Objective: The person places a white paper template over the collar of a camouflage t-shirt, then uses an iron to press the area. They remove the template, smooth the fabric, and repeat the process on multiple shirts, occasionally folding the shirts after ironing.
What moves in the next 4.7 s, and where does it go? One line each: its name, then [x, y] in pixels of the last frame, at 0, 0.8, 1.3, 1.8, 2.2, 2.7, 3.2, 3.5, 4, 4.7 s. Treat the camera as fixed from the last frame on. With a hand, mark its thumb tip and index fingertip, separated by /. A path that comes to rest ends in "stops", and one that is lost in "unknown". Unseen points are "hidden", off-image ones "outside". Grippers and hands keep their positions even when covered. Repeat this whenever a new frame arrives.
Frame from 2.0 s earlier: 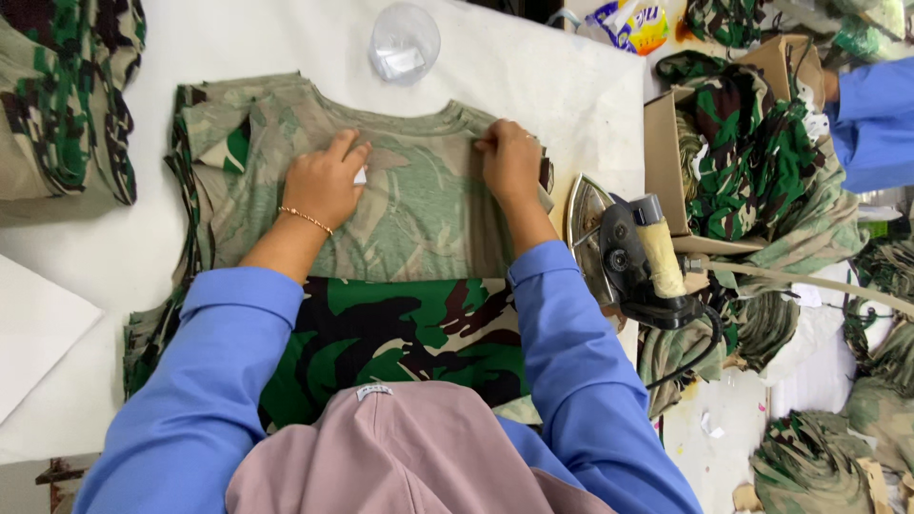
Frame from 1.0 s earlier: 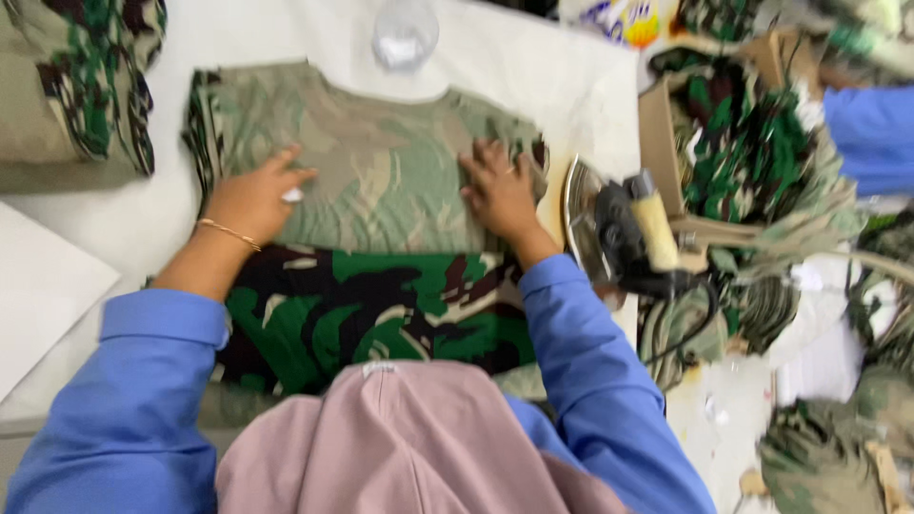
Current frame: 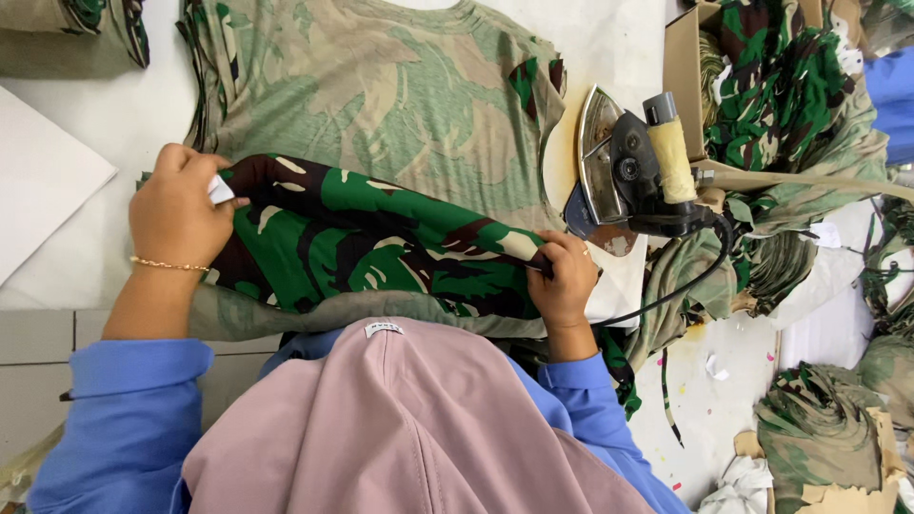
bunch of small white labels: [220, 190] [191, 146] [201, 99] outside [351, 46] [279, 118] [298, 229] [292, 230] [264, 269] [278, 259]
camouflage shirt panel: [378, 236] [384, 209] [371, 199] [388, 204] [388, 204] [388, 204] [374, 194] [367, 188] [344, 176] [344, 176]
left hand: [236, 202]/[226, 165] [220, 152]/[197, 117] [244, 113]/[220, 95] outside [328, 27]/[334, 15] [313, 136]/[305, 102] [280, 217]/[300, 178] [274, 226]/[295, 185] [264, 275]/[286, 226] [278, 263]/[293, 216]
right hand: [541, 257]/[543, 251] [539, 205]/[557, 170] [503, 191]/[512, 158] [490, 154]/[470, 96] [453, 110]/[441, 79] [484, 141]/[486, 100] [475, 265]/[477, 205] [484, 246]/[481, 195] [512, 221]/[509, 203] [487, 119]/[496, 81]

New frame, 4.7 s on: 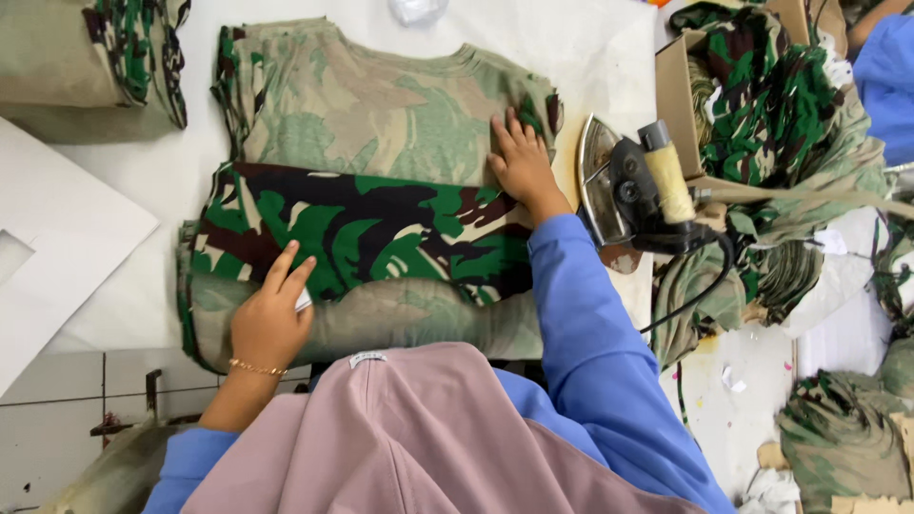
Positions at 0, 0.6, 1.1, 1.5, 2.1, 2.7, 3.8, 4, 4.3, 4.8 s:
steam iron with taped handle: [638, 187] [638, 187] [638, 187] [638, 187] [638, 187] [638, 187] [638, 187] [638, 187] [638, 187] [619, 191]
bunch of small white labels: [303, 300] [393, 262] [405, 289] [407, 254] [401, 209] [341, 126] [380, 113] [380, 112] [360, 105] [227, 167]
white XL size label: hidden hidden hidden hidden hidden [426, 122] [407, 110] stops
left hand: [302, 304]/[315, 260] [387, 245]/[412, 212] [381, 241]/[433, 250] [398, 212]/[437, 220] [386, 184]/[422, 193] [371, 130]/[375, 125] [389, 123]/[391, 94] [389, 124]/[391, 94] [376, 113]/[371, 83] [232, 163]/[253, 144]
right hand: [488, 158]/[494, 124] [428, 243]/[418, 226] [404, 291]/[408, 251] [411, 245]/[416, 217] [406, 193]/[409, 175] [436, 132]/[438, 124] [413, 121]/[413, 98] [414, 122]/[413, 99] [442, 125]/[443, 109] [627, 134]/[640, 143]

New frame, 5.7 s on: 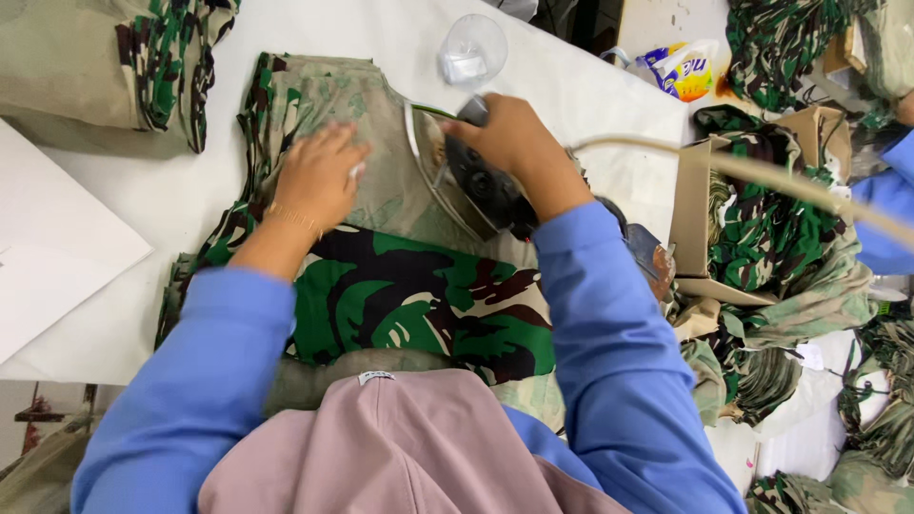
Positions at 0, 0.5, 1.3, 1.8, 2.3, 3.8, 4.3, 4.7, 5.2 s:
steam iron with taped handle: [478, 174] [660, 254] [661, 275] stops
bunch of small white labels: [356, 171] [354, 162] [346, 370] [382, 342] [384, 341] [345, 165] [349, 92] [414, 168] [397, 169]
camouflage shirt panel: [407, 300] [407, 300] [407, 300] [403, 281] [409, 288] [425, 222] [434, 184] [424, 194] [403, 176]
left hand: [353, 171]/[365, 149] [354, 160]/[365, 123] [355, 371]/[367, 356] [383, 349]/[385, 335] [384, 350]/[386, 339] [349, 163]/[340, 159] [348, 103]/[346, 93] [409, 168]/[424, 146] [304, 121]/[310, 109]
right hand: [448, 125]/[481, 121] [658, 196]/[689, 202] [413, 334]/[424, 331] [414, 336]/[430, 332] [411, 357]/[428, 344] [519, 195]/[527, 191] [533, 153]/[539, 149] [438, 193]/[443, 151] [439, 181]/[446, 136]

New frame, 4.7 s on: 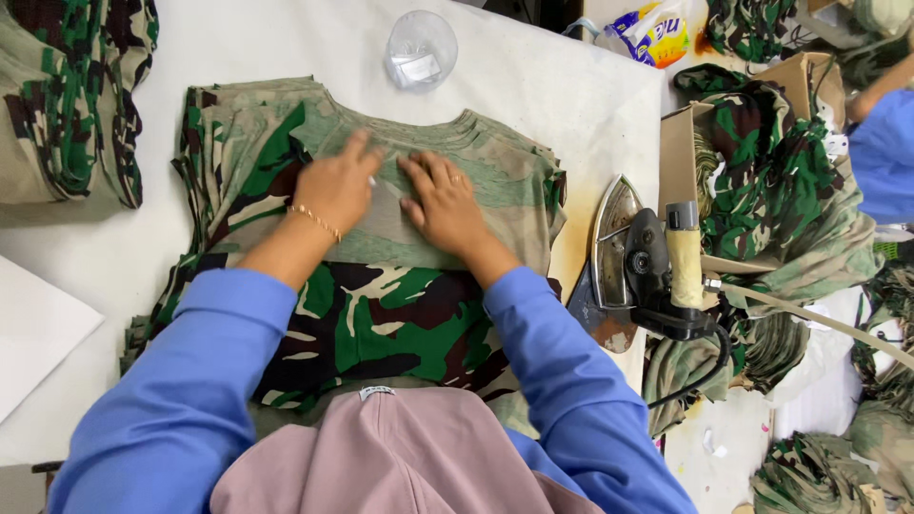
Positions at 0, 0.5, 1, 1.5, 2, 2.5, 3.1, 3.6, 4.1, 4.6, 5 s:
steam iron with taped handle: [651, 260] [651, 260] [651, 260] [651, 260] [651, 260] [651, 260] [651, 260] [651, 260] [651, 260] [654, 258] [493, 209]
bunch of small white labels: [371, 181] [353, 185] [335, 189] [369, 350] [395, 376] [374, 350] [357, 181] [372, 179] [370, 180] [213, 250] [174, 354]
white XL size label: hidden hidden hidden hidden hidden [404, 331] [399, 187] [403, 181] stops
camouflage shirt panel: [388, 207] [362, 191] [391, 200] stops
left hand: [366, 182]/[379, 157] [242, 149]/[248, 135] [348, 196]/[351, 170] [372, 307]/[386, 307] [383, 323]/[424, 333] [387, 309]/[422, 307] [372, 200]/[371, 178] [384, 191]/[387, 160] [380, 193]/[384, 164] [242, 231]/[238, 203] [206, 333]/[182, 299]
right hand: [403, 204]/[402, 158] [401, 192]/[402, 143] [421, 219]/[422, 179] [378, 346]/[380, 324] [396, 369]/[409, 345] [413, 346]/[418, 343] [392, 181]/[388, 166] [415, 194]/[417, 166] [416, 192]/[421, 166] [662, 222]/[681, 219] [474, 195]/[496, 154]

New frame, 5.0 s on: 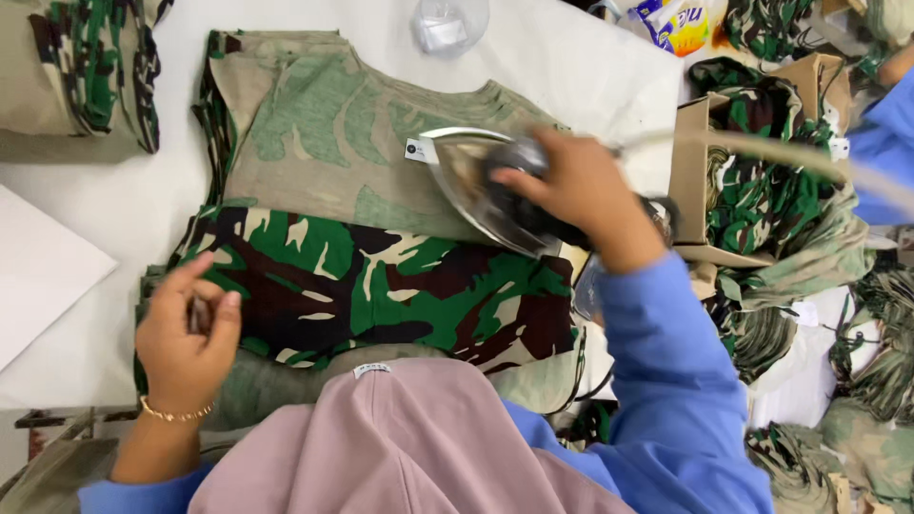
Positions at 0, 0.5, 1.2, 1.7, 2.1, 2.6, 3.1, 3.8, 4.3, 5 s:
steam iron with taped handle: [514, 193] [484, 181] [647, 262] stops
bunch of small white labels: [194, 314] [279, 326] [377, 340] [381, 339] [384, 325] [322, 305] [306, 157] [311, 71] [393, 137] [397, 206]
camouflage shirt panel: [378, 286] [378, 286] [378, 286] [387, 286] [388, 286] [394, 283] [410, 217] [415, 162] [418, 175] [418, 175]
left hand: [226, 296]/[204, 260] [257, 320]/[257, 294] [387, 337]/[391, 326] [396, 347]/[393, 336] [389, 332]/[387, 326] [318, 316]/[320, 305] [305, 157]/[298, 154] [324, 82]/[303, 77] [392, 133]/[407, 110] [395, 123]/[408, 115]
right hand: [503, 176]/[525, 137] [458, 132]/[494, 132] [556, 268]/[569, 247] [427, 330]/[436, 336] [428, 329]/[435, 337] [467, 343]/[471, 331] [521, 190]/[532, 194] [523, 138]/[529, 125] [437, 152]/[439, 112] [484, 172]/[497, 135]

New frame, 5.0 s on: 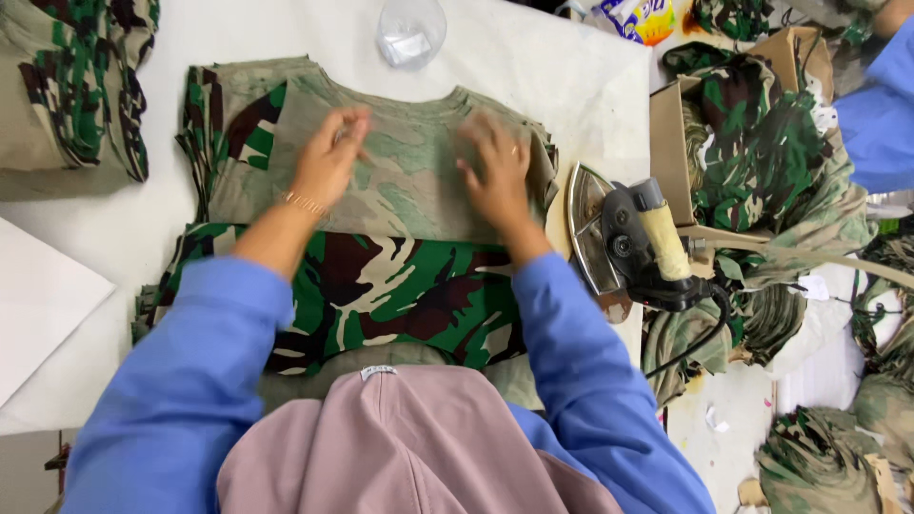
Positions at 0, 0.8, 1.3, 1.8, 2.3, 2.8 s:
bunch of small white labels: [368, 202] [375, 304] [380, 314] [336, 275] [368, 155] [368, 158]
white XL size label: hidden hidden hidden [420, 219] [401, 152] [399, 153]
left hand: [359, 125]/[372, 116] [358, 255]/[404, 243] [374, 274]/[414, 254] [349, 244]/[366, 234] [384, 167]/[380, 137] [382, 166]/[378, 138]
right hand: [453, 164]/[461, 128] [375, 299]/[387, 274] [378, 305]/[380, 282] [417, 207]/[417, 206] [412, 169]/[416, 140] [405, 168]/[411, 142]

